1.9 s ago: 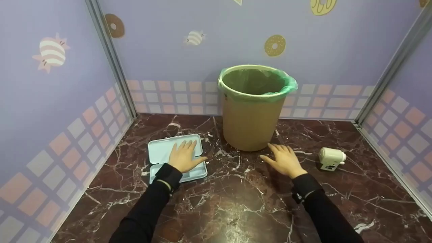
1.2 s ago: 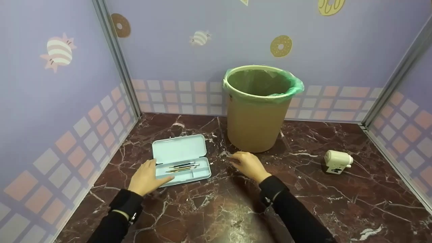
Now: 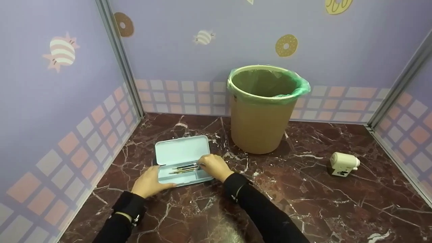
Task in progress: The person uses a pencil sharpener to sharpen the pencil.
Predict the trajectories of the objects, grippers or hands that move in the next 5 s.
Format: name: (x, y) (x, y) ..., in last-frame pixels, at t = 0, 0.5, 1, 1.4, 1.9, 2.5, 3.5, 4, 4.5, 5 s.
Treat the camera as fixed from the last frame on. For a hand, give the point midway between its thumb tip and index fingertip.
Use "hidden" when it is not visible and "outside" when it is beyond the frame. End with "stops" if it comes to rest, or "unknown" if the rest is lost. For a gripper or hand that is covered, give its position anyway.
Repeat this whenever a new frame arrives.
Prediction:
dark patterned pencil: (186, 167) (186, 167) (188, 166) (189, 165) (190, 166) (196, 165) (241, 156) (260, 158) (263, 158) (260, 157)
left hand: (167, 174) (167, 174) (166, 174) (167, 174) (167, 173) (167, 174) (167, 174) (168, 174) (177, 165) (233, 156)
right hand: (198, 163) (196, 163) (200, 161) (202, 162) (203, 161) (206, 161) (245, 159) (261, 164) stops

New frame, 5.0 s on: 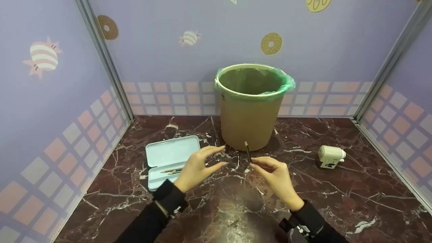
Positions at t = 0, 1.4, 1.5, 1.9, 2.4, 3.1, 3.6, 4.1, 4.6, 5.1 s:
dark patterned pencil: (248, 153) (248, 160) (248, 161) (244, 163) (247, 166) (244, 165) (243, 167) (242, 168) (238, 169) (238, 170)
left hand: (222, 154) (242, 159) (241, 159) (232, 161) (239, 168) (235, 164) (232, 165) (228, 166) (225, 167) (225, 168)
right hand: (249, 161) (249, 164) (250, 164) (250, 164) (247, 167) (252, 166) (252, 167) (282, 156) (330, 148) (331, 151)

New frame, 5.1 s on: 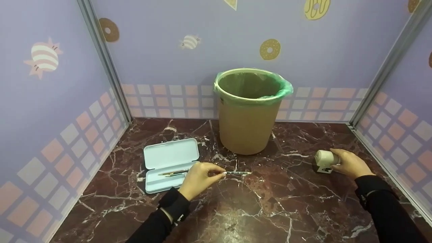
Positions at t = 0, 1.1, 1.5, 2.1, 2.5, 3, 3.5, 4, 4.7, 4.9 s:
dark patterned pencil: (236, 173) (234, 173) (233, 175) (232, 181) (232, 183) (234, 184) stops
cream hand-crank pencil sharpener: (326, 161) (292, 165) (269, 178) (259, 187) (258, 189) stops
left hand: (223, 170) (221, 171) (220, 172) (219, 177) (220, 180) (221, 182) stops
right hand: (328, 156) (292, 162) (269, 174) (260, 183) (258, 185) (255, 186) stops

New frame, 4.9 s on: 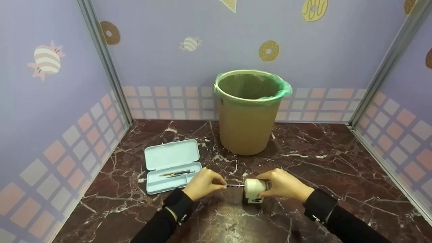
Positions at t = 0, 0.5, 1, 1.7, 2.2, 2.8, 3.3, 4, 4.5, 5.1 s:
left hand: (224, 184) (232, 184) (232, 185) (245, 186) (248, 191) stops
right hand: (254, 186) (255, 187) (254, 187) (254, 186) (252, 186) (252, 185) (264, 190) (265, 192) (264, 197) (268, 203)

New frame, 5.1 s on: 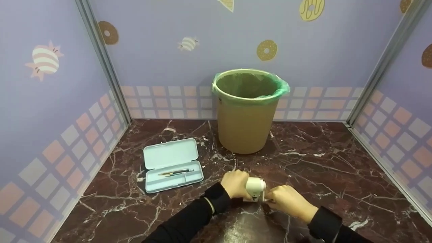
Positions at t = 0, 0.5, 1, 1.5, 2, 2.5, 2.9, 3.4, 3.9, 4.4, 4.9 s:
right hand: (266, 201) (268, 202) (268, 203) (268, 202) (271, 192) (268, 188) (267, 181) (267, 177) (265, 172) stops

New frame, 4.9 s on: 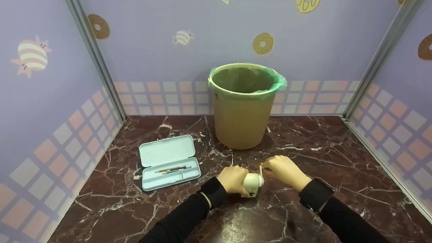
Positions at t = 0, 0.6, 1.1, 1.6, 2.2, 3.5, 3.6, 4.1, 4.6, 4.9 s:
right hand: (264, 167) (263, 170) (261, 175) (262, 181) (262, 190) (265, 198) (265, 198) (266, 196) (268, 192) (268, 188)

